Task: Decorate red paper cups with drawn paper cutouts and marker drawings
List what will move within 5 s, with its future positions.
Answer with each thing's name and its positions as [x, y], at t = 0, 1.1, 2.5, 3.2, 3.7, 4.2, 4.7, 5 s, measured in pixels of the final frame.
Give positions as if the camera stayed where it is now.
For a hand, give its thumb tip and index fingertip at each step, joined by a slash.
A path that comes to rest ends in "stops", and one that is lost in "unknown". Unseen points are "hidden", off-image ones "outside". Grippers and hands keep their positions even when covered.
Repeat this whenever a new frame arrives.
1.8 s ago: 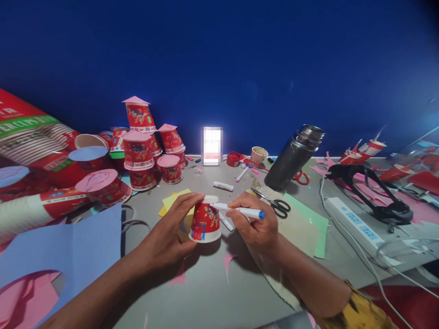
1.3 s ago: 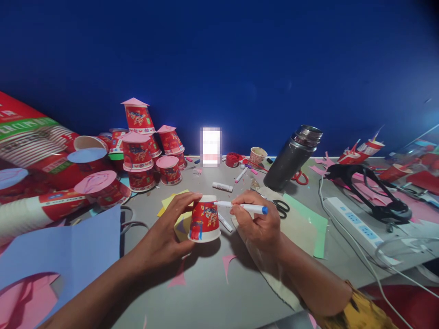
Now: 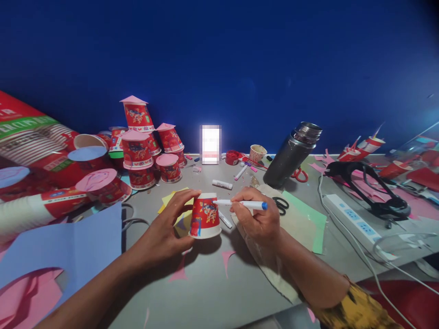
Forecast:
white marker with blue end: [241, 204] [237, 212] [236, 212] [235, 213] [238, 209] [236, 213] [236, 214] [237, 210]
right hand: [235, 202]/[232, 208] [232, 210]/[227, 216] [231, 210]/[227, 217] [229, 211]/[225, 217] [234, 206]/[229, 212] stops

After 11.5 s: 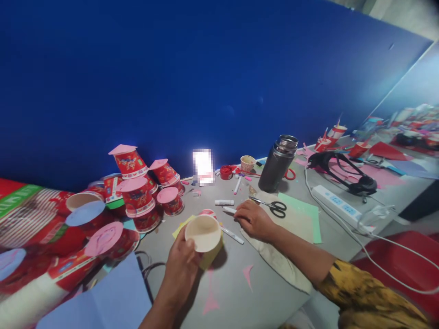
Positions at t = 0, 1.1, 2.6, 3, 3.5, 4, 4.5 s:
red patterned paper cup: [204, 231] [229, 215] [225, 234] [209, 240] [211, 235] [221, 255] [223, 258]
white marker with blue end: [232, 211] [244, 203] hidden [241, 213] [274, 199] [265, 252] [263, 256]
left hand: [196, 234]/[196, 220] [217, 211]/[230, 212] [234, 261]/[202, 216] [215, 254]/[196, 221] [214, 254]/[199, 218] [217, 279]/[209, 231] [219, 285]/[215, 232]
right hand: [237, 219]/[234, 221] [243, 210]/[238, 207] [234, 261]/[221, 210] [247, 216]/[241, 216] [265, 202]/[260, 205] [252, 256]/[250, 261] [250, 258]/[249, 272]

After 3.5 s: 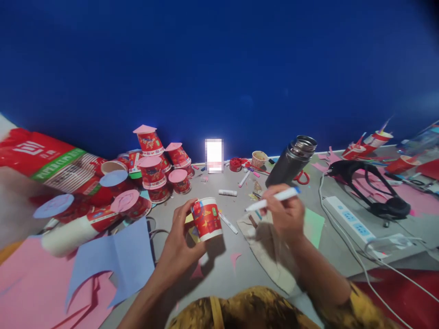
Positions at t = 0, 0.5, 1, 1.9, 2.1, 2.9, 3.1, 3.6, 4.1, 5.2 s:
red patterned paper cup: [206, 218] [211, 237] [213, 240] [213, 241] [214, 240] [214, 242] [214, 242] hidden hidden [214, 240]
white marker with blue end: [272, 199] [248, 245] [246, 248] [247, 252] [248, 250] [254, 246] [257, 244] [258, 253] [259, 254] [256, 259]
left hand: [206, 234]/[198, 201] [205, 255]/[205, 215] [206, 259]/[209, 217] [207, 260]/[210, 218] [206, 260]/[209, 218] [209, 260]/[206, 219] [211, 261]/[205, 220] unknown
right hand: [263, 201]/[257, 202] [236, 245]/[233, 249] [233, 247]/[230, 258] [234, 249]/[232, 262] [234, 248]/[231, 258] [242, 242]/[241, 251] [245, 240]/[243, 252] [248, 250]/[247, 264] [247, 252]/[246, 265] [241, 257]/[241, 270]

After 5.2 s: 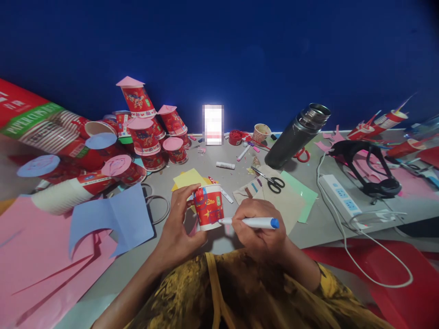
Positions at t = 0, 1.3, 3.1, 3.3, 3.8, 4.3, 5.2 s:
white marker with blue end: [250, 222] [246, 221] [256, 206] [254, 209] [252, 208] [251, 208] [244, 210]
left hand: [205, 224]/[202, 187] [207, 224]/[206, 187] [212, 220]/[204, 185] [213, 221]/[204, 186] [211, 222]/[205, 186] [207, 219]/[206, 185] [208, 221]/[212, 188]
right hand: [235, 220]/[234, 231] [233, 217]/[230, 227] [245, 203]/[244, 213] [244, 205]/[243, 214] [240, 205]/[238, 215] [240, 205]/[237, 215] [233, 208]/[231, 218]

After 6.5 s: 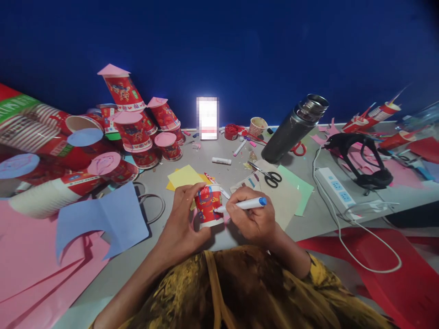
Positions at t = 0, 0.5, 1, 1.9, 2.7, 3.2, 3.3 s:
red patterned paper cup: [209, 206] [207, 203] [202, 195] [205, 193] [205, 195] stops
white marker with blue end: [241, 206] [245, 206] [254, 188] [239, 195] [242, 196] [238, 202] [240, 203]
left hand: [204, 222]/[208, 186] [202, 221]/[204, 184] [204, 215]/[189, 180] [201, 211]/[197, 176] [202, 211]/[197, 177] [200, 214]/[198, 178] [200, 214]/[198, 179]
right hand: [230, 205]/[229, 213] [233, 204]/[233, 213] [252, 190]/[246, 187] [230, 193]/[225, 199] [232, 195]/[228, 202] [229, 200]/[226, 207] [230, 200]/[227, 207]

